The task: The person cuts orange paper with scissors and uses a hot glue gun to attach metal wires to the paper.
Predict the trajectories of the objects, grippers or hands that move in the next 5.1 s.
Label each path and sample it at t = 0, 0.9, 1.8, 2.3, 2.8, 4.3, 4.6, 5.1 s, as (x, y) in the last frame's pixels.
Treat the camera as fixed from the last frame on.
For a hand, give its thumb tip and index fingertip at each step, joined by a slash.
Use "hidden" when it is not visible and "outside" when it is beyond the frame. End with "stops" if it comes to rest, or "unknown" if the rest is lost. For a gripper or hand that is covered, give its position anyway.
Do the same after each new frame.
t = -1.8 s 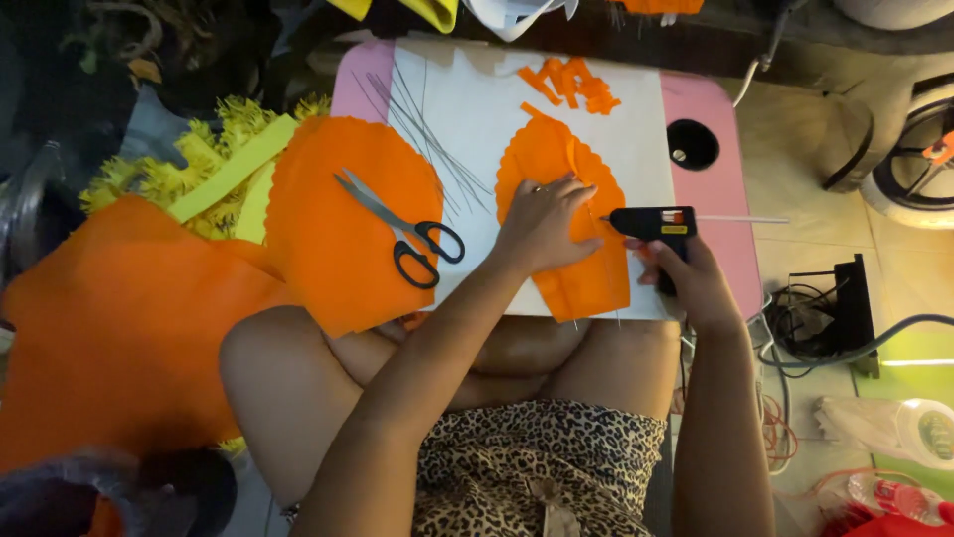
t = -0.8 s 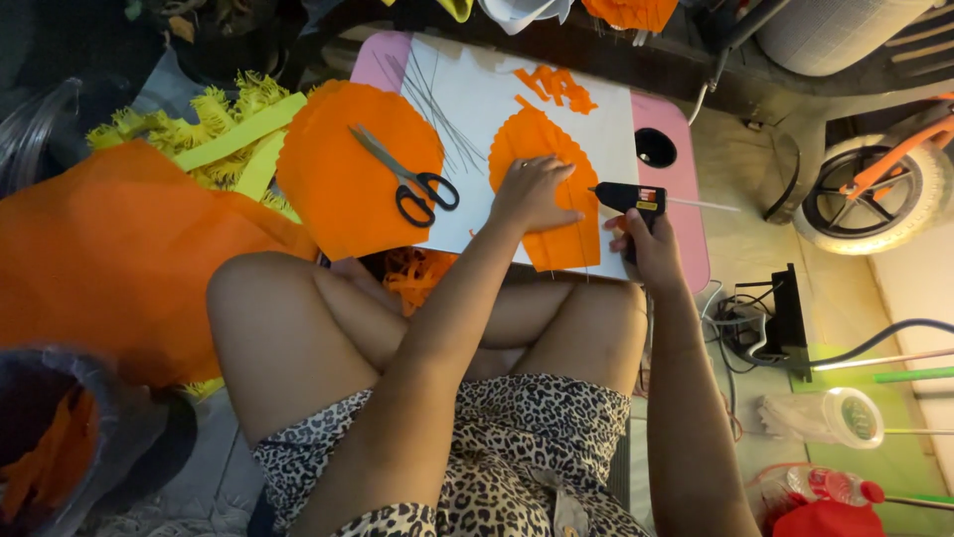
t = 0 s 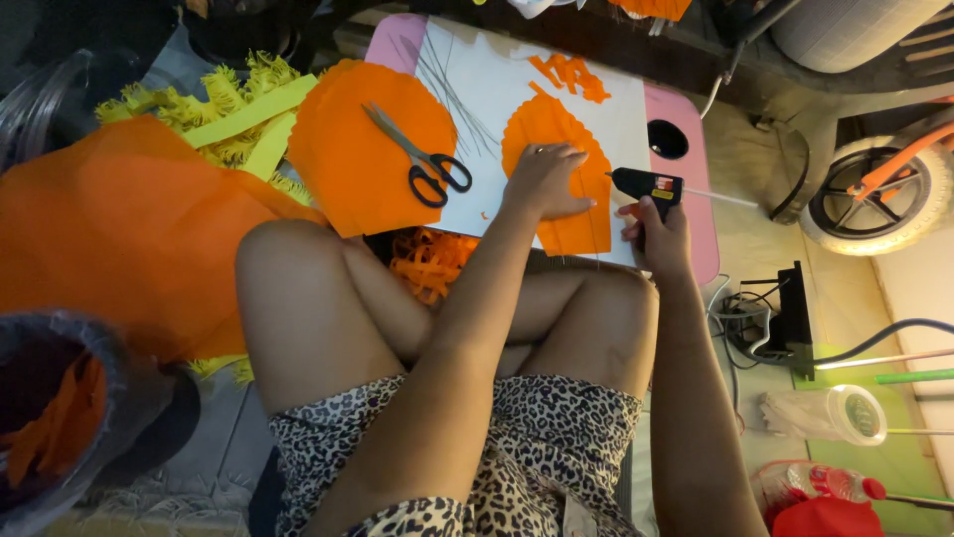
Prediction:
black hot glue gun: (651, 188) (653, 186) (651, 185) (654, 178) (655, 186) (631, 177) stops
left hand: (594, 204)/(585, 157) (598, 205)/(587, 154) (591, 185)/(582, 134) (595, 180)/(585, 129) (597, 178)/(586, 128) (589, 187)/(584, 129) stops
right hand: (645, 197)/(639, 205) (648, 195)/(645, 203) (649, 195)/(643, 204) (650, 186)/(632, 194) (653, 198)/(654, 201) (622, 178)/(635, 189) stops

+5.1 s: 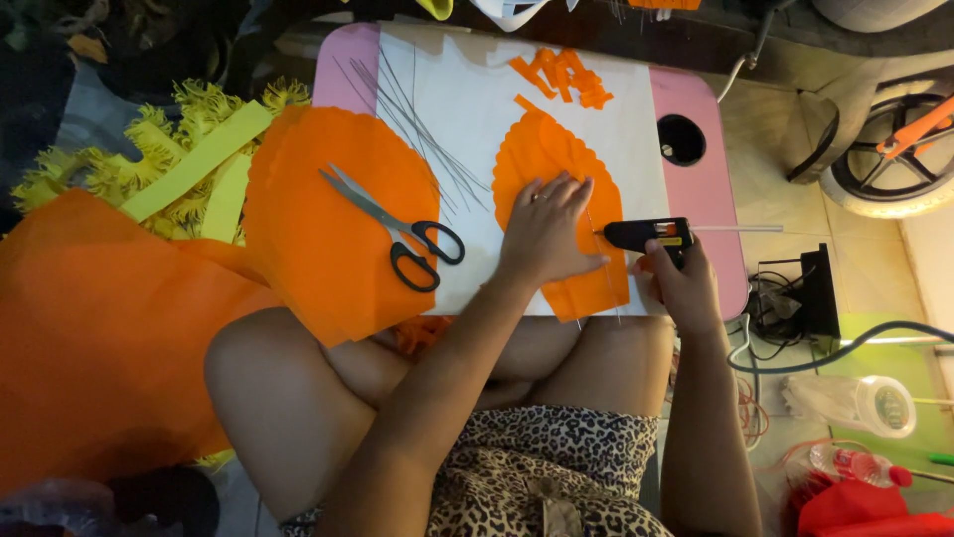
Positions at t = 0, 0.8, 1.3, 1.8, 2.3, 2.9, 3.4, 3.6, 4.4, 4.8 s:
black hot glue gun: (654, 237) (659, 242) (662, 244) (657, 246) (655, 242) (662, 250) (663, 255) stops
left hand: (606, 265)/(590, 183) (617, 273)/(594, 193) (616, 273)/(595, 192) (615, 277)/(596, 192) (614, 279)/(596, 192) (617, 281)/(599, 193) (617, 286)/(598, 196) (617, 287)/(599, 197) (625, 293)/(598, 197) (623, 293)/(598, 196)
right hand: (645, 242)/(656, 244) (647, 244)/(653, 247) (647, 249)/(659, 243) (646, 253)/(658, 249) (646, 254)/(659, 244) (652, 263)/(662, 253) (650, 266)/(660, 260) stops

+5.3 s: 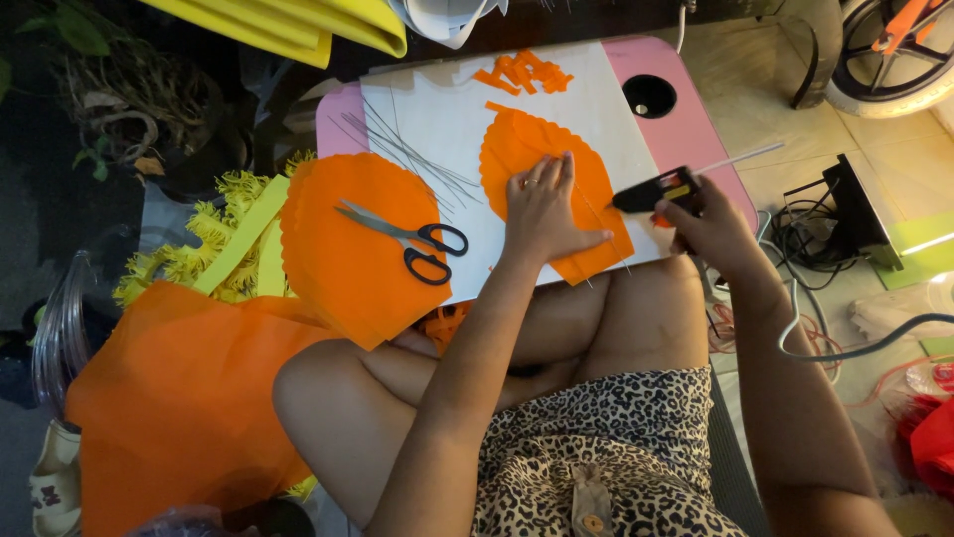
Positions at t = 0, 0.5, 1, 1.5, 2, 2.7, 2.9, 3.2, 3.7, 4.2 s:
black hot glue gun: (662, 192) (677, 149) (666, 153) stops
long narrow orange paper strip: (546, 140) (546, 140) (569, 161) (576, 180) (587, 198) (589, 210) (587, 209) stops
left hand: (610, 237)/(569, 156) (615, 235)/(572, 154) (572, 204)/(569, 168) (563, 198)/(564, 166) stops
right hand: (654, 203)/(671, 194) (683, 155)/(719, 152) (578, 169)/(588, 152) (579, 181)/(601, 184) (607, 209)/(618, 207) (624, 234)/(612, 229) (624, 234)/(611, 228) (626, 224)/(609, 223) (594, 197)/(578, 189) (612, 228)/(585, 201)

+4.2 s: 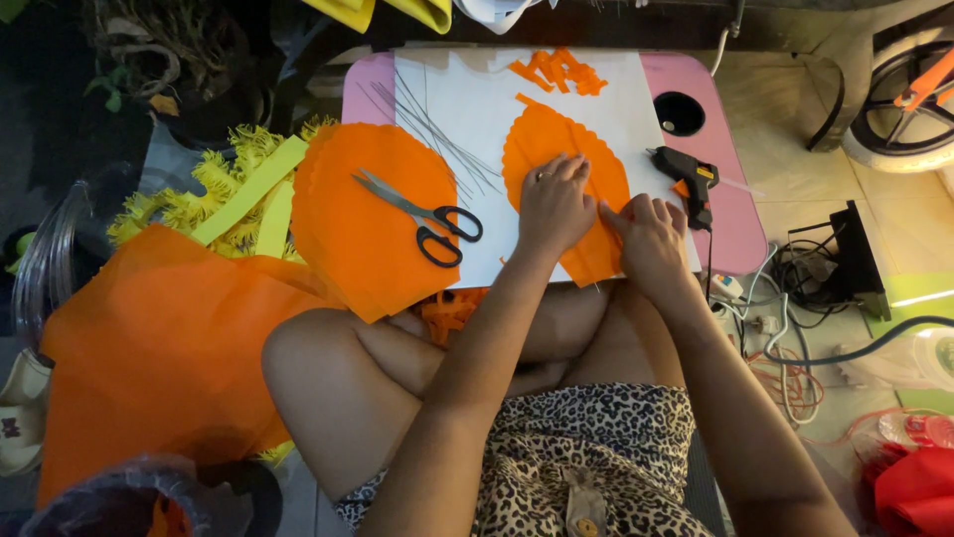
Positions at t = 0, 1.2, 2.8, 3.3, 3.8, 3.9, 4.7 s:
long narrow orange paper strip: (601, 209) (606, 209) (604, 203) (602, 202) (599, 205) (612, 238) (609, 213)
right hand: (625, 237)/(603, 206) (653, 290)/(627, 253) (654, 281)/(636, 250) (654, 280)/(634, 251) (649, 281)/(634, 257) (649, 282)/(633, 259) (633, 258)/(632, 251)

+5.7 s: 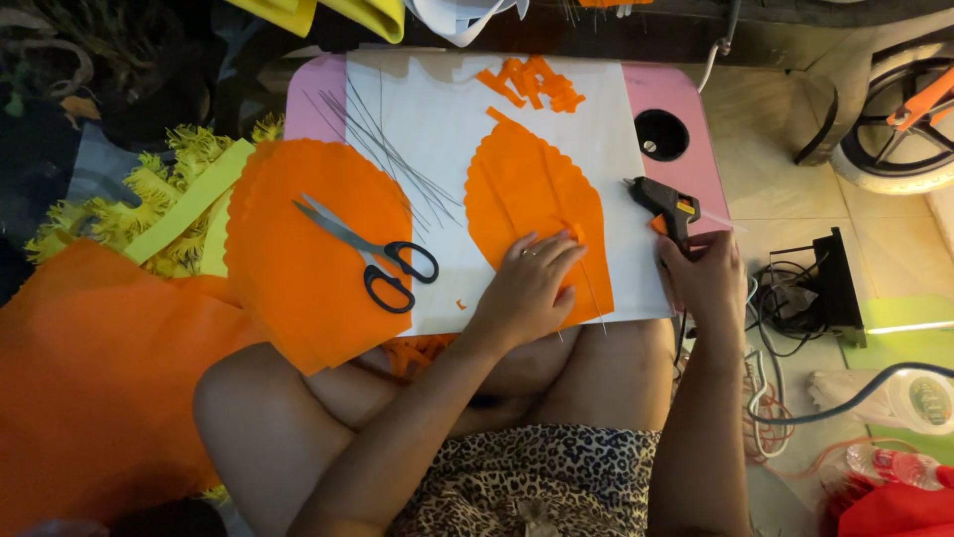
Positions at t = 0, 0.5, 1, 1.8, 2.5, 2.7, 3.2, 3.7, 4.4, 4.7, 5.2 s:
black hot glue gun: (669, 204) (734, 238) (663, 267) (640, 267) (648, 277) (645, 280) (642, 279) (642, 279) (645, 285) (649, 289) (650, 296)
right hand: (661, 244)/(697, 248) (706, 289)/(712, 255) (661, 287)/(671, 271) (627, 282)/(654, 295) (636, 294)/(659, 278) (633, 297)/(658, 276) (629, 295)/(659, 281) (635, 299)/(666, 275) (638, 303)/(668, 295) (638, 307)/(672, 294) (640, 313)/(669, 300)

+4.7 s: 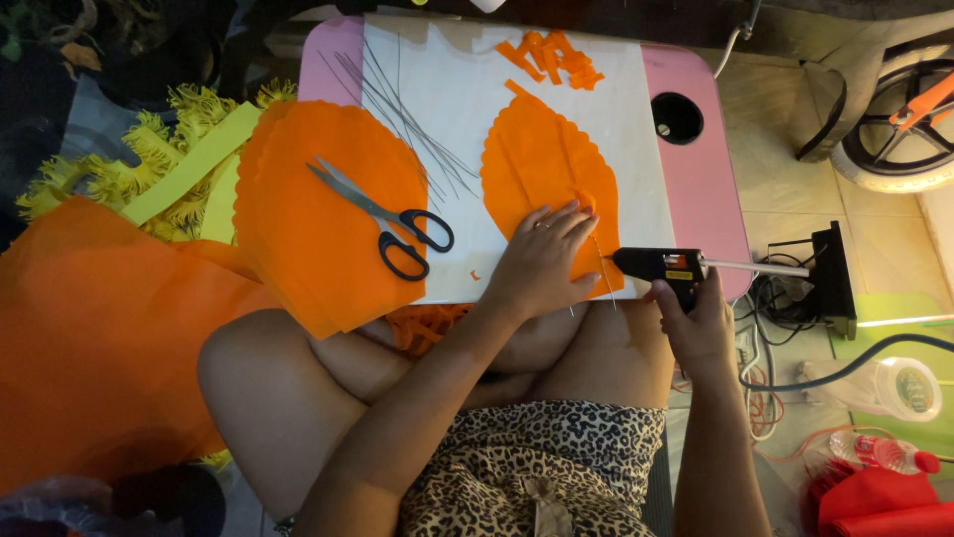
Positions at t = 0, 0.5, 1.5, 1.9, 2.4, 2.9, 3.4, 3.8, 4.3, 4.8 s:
black hot glue gun: (665, 267) (665, 273) (668, 282) (669, 287) (675, 289) (677, 294) (674, 295) (672, 273) (652, 251) (667, 264)
right hand: (652, 285)/(684, 274) (654, 291)/(681, 280) (657, 299)/(682, 294) (656, 303)/(679, 298) (665, 309)/(686, 294) (665, 311)/(682, 309) (659, 311)/(678, 309) (654, 289)/(677, 289) (631, 267)/(659, 254) (650, 282)/(679, 264)

